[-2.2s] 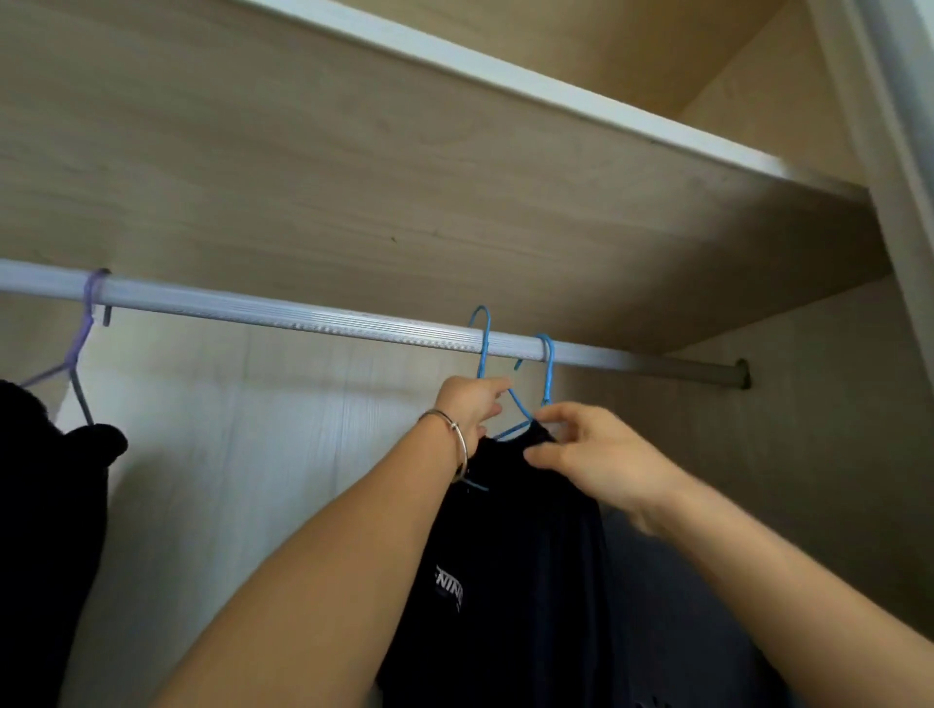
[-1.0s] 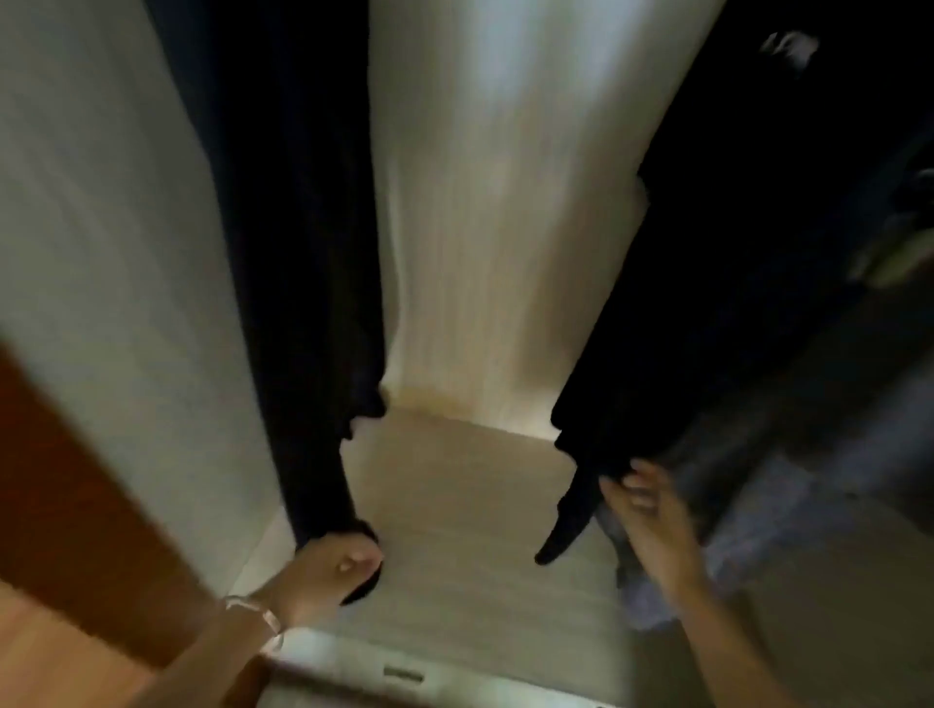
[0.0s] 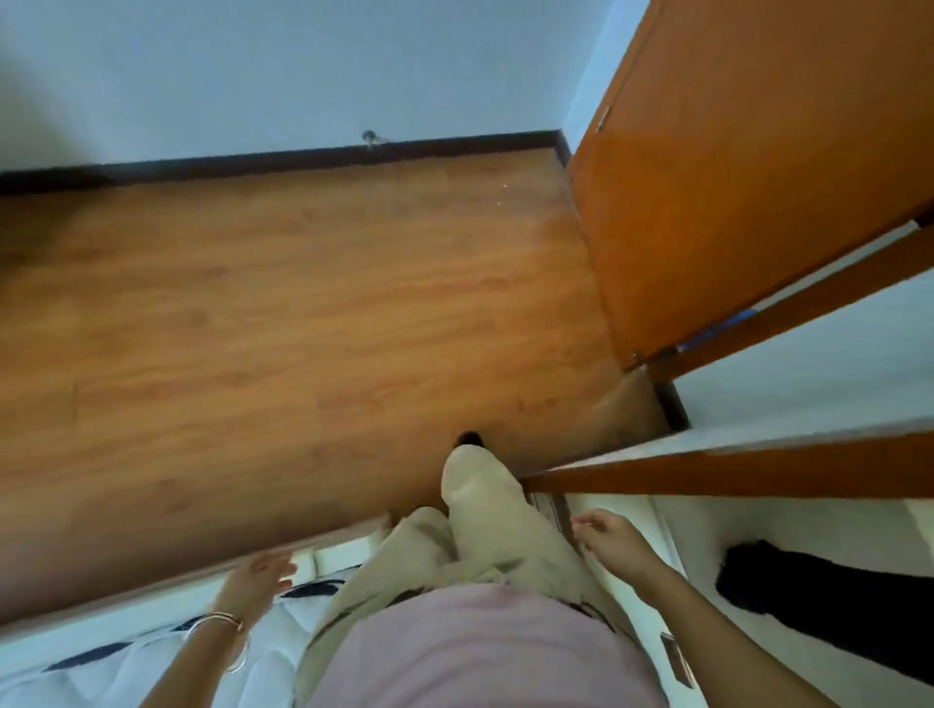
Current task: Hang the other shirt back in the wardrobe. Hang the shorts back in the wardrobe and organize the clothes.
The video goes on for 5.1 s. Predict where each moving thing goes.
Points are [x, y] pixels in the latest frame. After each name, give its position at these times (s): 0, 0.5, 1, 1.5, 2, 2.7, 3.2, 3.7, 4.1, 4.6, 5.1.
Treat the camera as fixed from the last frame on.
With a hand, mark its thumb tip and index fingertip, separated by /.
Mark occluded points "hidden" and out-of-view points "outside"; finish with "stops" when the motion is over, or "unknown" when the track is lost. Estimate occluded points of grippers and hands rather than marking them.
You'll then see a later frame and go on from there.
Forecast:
left hand: [282, 572]/[295, 567] [292, 435]/[299, 442] [290, 505]/[302, 512] outside outside outside outside outside outside outside outside
right hand: [574, 526]/[567, 523] [496, 284]/[496, 295] [230, 211]/[237, 224] [3, 297]/[29, 305] outside outside outside outside outside outside outside

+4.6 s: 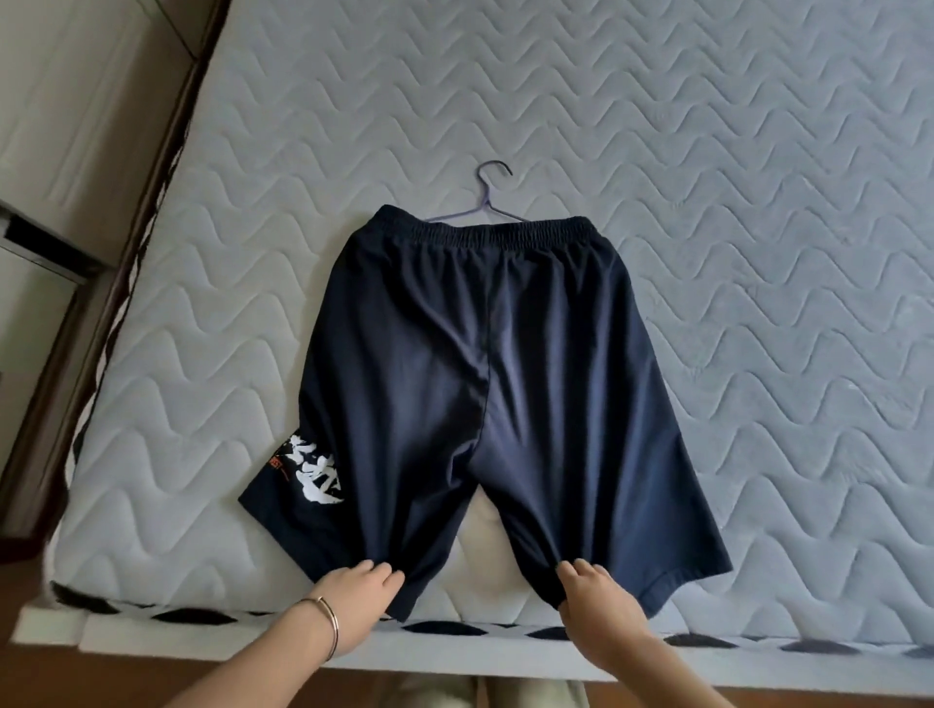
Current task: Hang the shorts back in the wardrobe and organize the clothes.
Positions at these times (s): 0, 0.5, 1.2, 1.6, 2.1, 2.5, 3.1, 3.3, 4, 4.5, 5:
navy shorts on purple hanger: [485, 394] [482, 393] [442, 386] [474, 381] [487, 354] [487, 350] [404, 263] hidden hidden hidden hidden
left hand: [365, 593]/[400, 561] [298, 477]/[279, 452] [213, 549]/[193, 575] [306, 420]/[301, 396] [489, 315]/[466, 265] [483, 316]/[467, 267] outside unknown
right hand: [570, 585]/[560, 572] [506, 490]/[495, 489] [314, 415]/[297, 391] [451, 409]/[440, 386] [509, 227]/[514, 205] [484, 198]/[490, 212] outside unknown

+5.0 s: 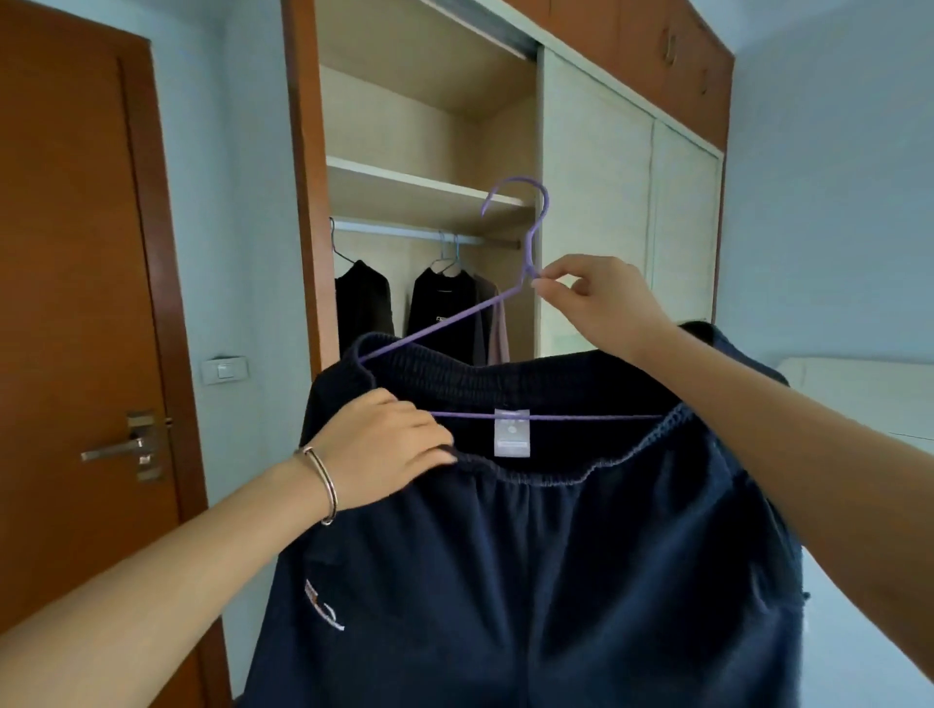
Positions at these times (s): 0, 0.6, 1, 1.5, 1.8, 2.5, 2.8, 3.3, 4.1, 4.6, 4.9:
navy shorts on purple hanger: [533, 599] [486, 494] [457, 460] [435, 418] [448, 408] [479, 340] [483, 345] [436, 328] [388, 330] [383, 321] [366, 320]
black drawstring pants on purple hanger: [362, 307] [362, 307] [362, 307] [362, 307] [362, 307] [345, 328] [359, 327] [372, 348] [359, 338] [349, 326] [334, 324]
left hand: [460, 458]/[446, 457] [402, 369]/[388, 352] [422, 344]/[405, 355] [453, 341]/[447, 355] [455, 333]/[451, 346] [408, 321]/[405, 308] [409, 316]/[402, 314] [389, 291]/[390, 267] [376, 278]/[365, 270] [354, 269]/[355, 270] [340, 259]/[342, 260]
right hand: [537, 271]/[532, 284] [498, 301]/[496, 316] [481, 318]/[481, 329] [462, 333]/[464, 342] [500, 343]/[521, 364] [493, 304]/[493, 313] [489, 306]/[494, 316] [448, 274]/[448, 284] [391, 271]/[394, 282] [385, 271]/[386, 270] [372, 271]/[375, 273]

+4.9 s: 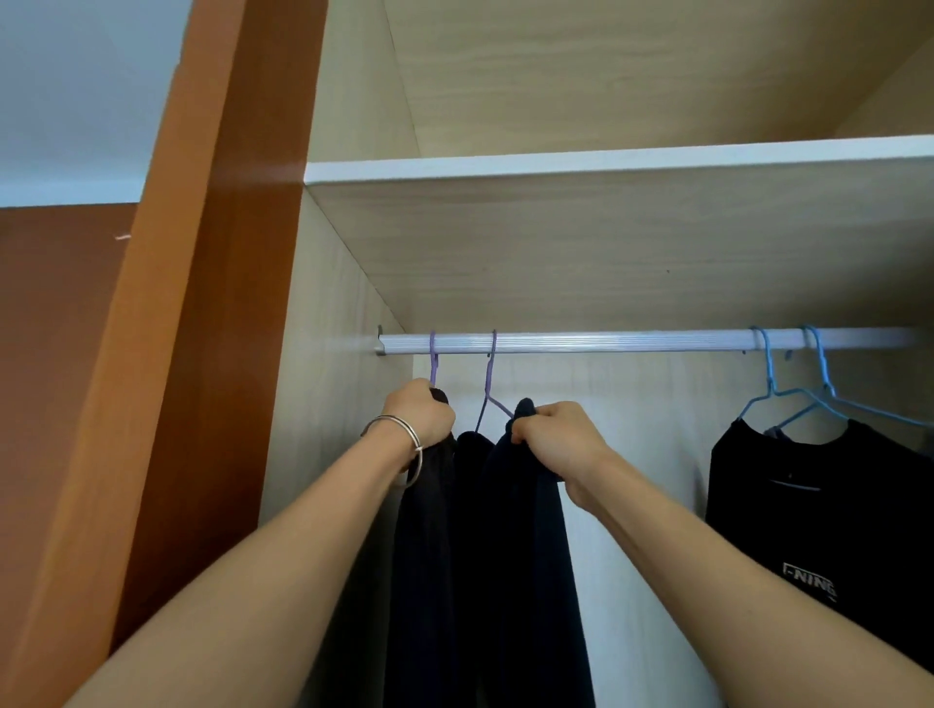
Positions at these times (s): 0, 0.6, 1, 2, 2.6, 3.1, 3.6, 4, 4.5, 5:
black T-shirt on blue hanger: [832, 569] [832, 569] [832, 569] [832, 569] [832, 569] outside [871, 626] [641, 612] [524, 619] [523, 623]
gray T-shirt on blue hanger: outside outside outside outside outside outside outside [765, 591] [640, 600] [609, 609]
navy shorts on purple hanger: [518, 577] [454, 605] [457, 638] outside [508, 564] stops
black drawstring pants on purple hanger: [420, 584] [352, 624] [349, 668] outside [387, 486] stops
left hand: [435, 409]/[448, 412] [413, 439]/[415, 442] [399, 441]/[388, 443] outside [578, 624]/[531, 531] [905, 412]/[913, 423] [754, 418]/[768, 423] [591, 410]/[601, 417] [527, 407]/[521, 414] [524, 414]/[511, 417]
right hand: [520, 438]/[521, 441] [443, 450]/[449, 442] [476, 452]/[471, 451] outside outside outside [880, 440]/[871, 460] [707, 424]/[705, 441] [626, 431]/[630, 449] [588, 426]/[582, 440]

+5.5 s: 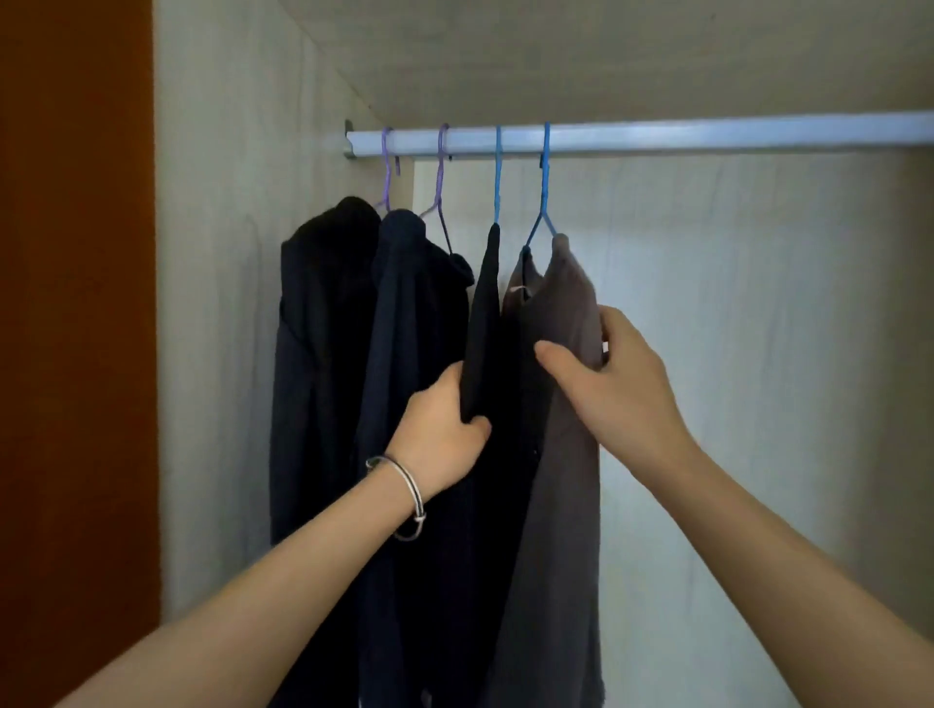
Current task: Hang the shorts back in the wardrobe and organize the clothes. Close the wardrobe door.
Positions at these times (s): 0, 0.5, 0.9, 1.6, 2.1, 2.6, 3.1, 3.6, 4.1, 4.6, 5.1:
black T-shirt on blue hanger: [479, 496] outside stops
gray T-shirt on blue hanger: [558, 496] [549, 504] [583, 561] [609, 559] [607, 581] outside stops
black drawstring pants on purple hanger: [318, 423] [318, 423] [318, 423] [339, 572] [310, 595] outside stops
left hand: [484, 408]/[494, 358] outside outside outside outside outside unknown
right hand: [538, 335]/[551, 318] outside outside outside outside outside unknown

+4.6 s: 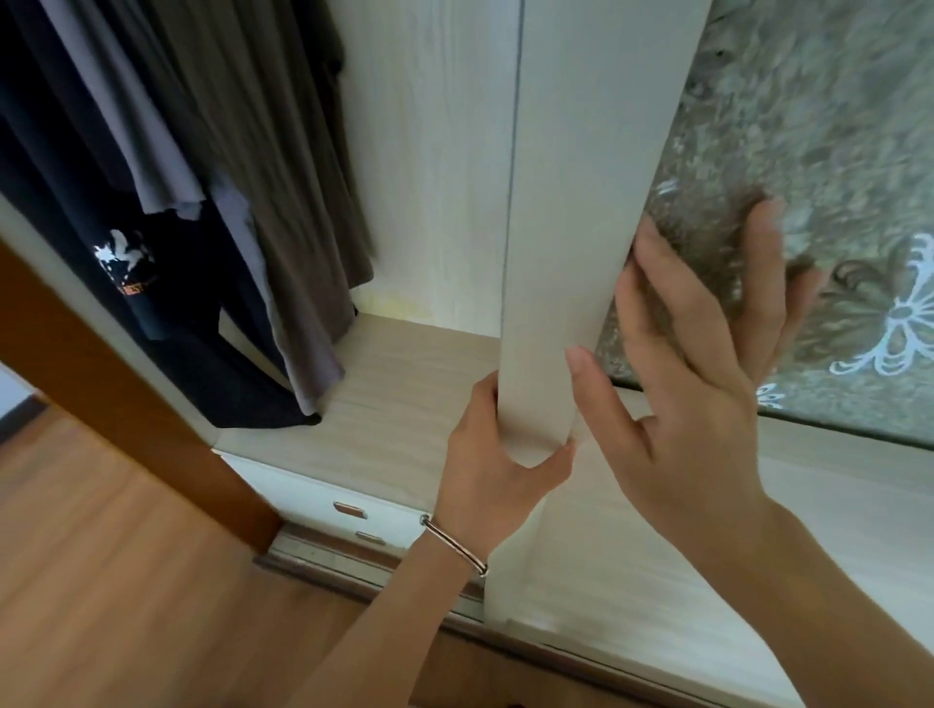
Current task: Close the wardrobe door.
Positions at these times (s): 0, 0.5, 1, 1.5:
white sliding wardrobe door: [759, 307] [548, 248] [328, 210] [202, 179]
left hand: [578, 447]/[524, 384] [338, 389]/[297, 336] [93, 306]/[44, 266] outside
right hand: [588, 314]/[627, 242] [272, 269]/[279, 200] [9, 238]/outside outside

